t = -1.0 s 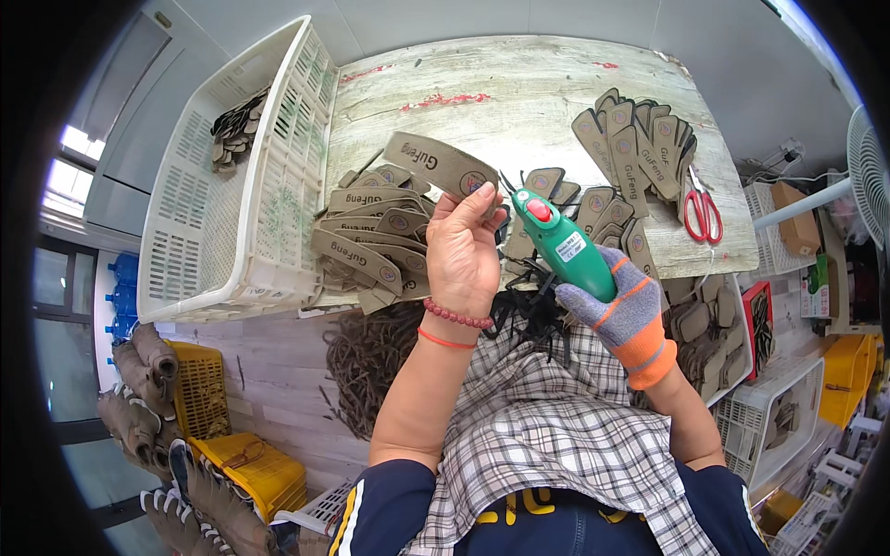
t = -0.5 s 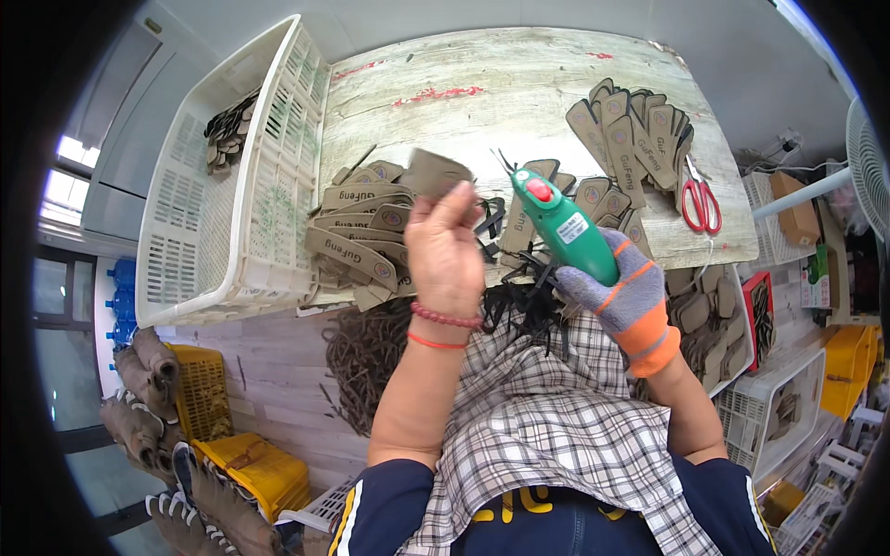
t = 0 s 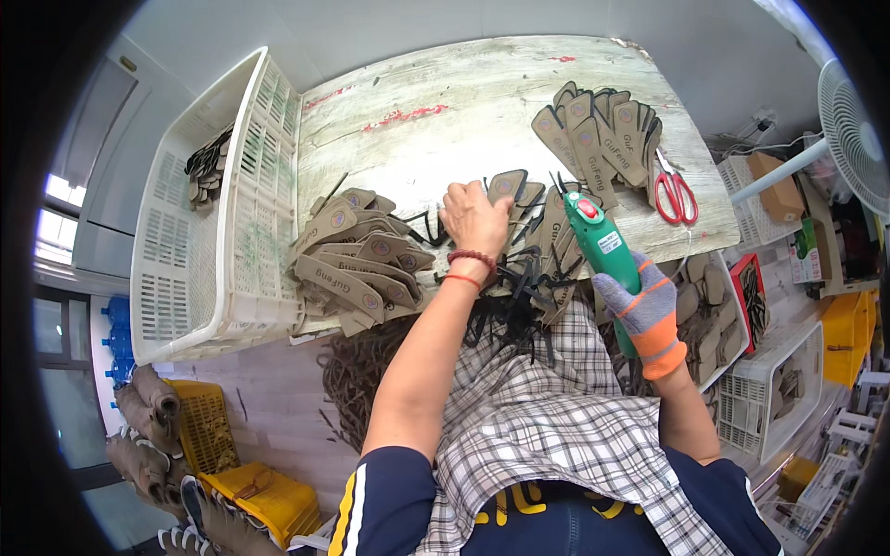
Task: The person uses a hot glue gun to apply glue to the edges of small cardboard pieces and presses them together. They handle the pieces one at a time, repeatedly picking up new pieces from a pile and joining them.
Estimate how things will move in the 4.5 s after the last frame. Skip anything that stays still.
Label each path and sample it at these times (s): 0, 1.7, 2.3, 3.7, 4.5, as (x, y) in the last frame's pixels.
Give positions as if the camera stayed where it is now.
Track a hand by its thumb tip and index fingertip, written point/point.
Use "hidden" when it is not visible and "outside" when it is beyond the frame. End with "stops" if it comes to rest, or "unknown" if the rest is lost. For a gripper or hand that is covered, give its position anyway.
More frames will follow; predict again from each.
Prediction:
green electric cutting tool: (602, 243) (576, 232) (584, 245) (599, 239) (588, 226)
brown GuFeng piece: (503, 192) (491, 204) (481, 198) (342, 204) (342, 204)
brown GuFeng piece: hidden hidden (487, 232) (513, 183) (447, 209)
left hand: (497, 196)/(476, 184) (482, 188)/(484, 187) (474, 190)/(477, 191) (502, 197)/(509, 165) (496, 182)/(503, 176)
right hand: (595, 281)/(610, 264) (568, 275)/(589, 241) (584, 293)/(600, 247) (597, 279)/(609, 258) (584, 263)/(598, 245)

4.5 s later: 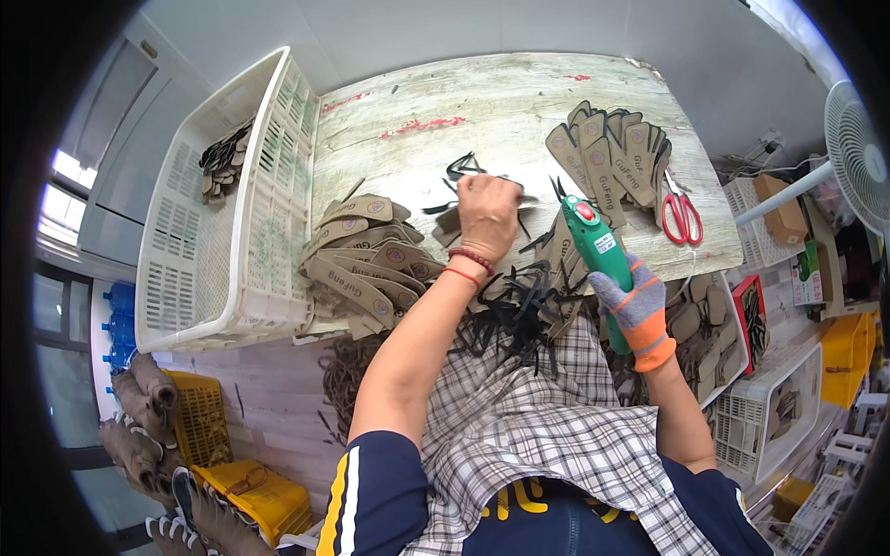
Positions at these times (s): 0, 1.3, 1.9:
brown GuFeng piece: hidden (536, 235) (509, 228)
brown GuFeng piece: (462, 220) (471, 199) (471, 199)
left hand: (510, 196)/(517, 190) (523, 214)/(521, 212) (502, 204)/(504, 200)
right hand: (592, 279)/(605, 261) (573, 282)/(592, 252) (581, 291)/(602, 258)

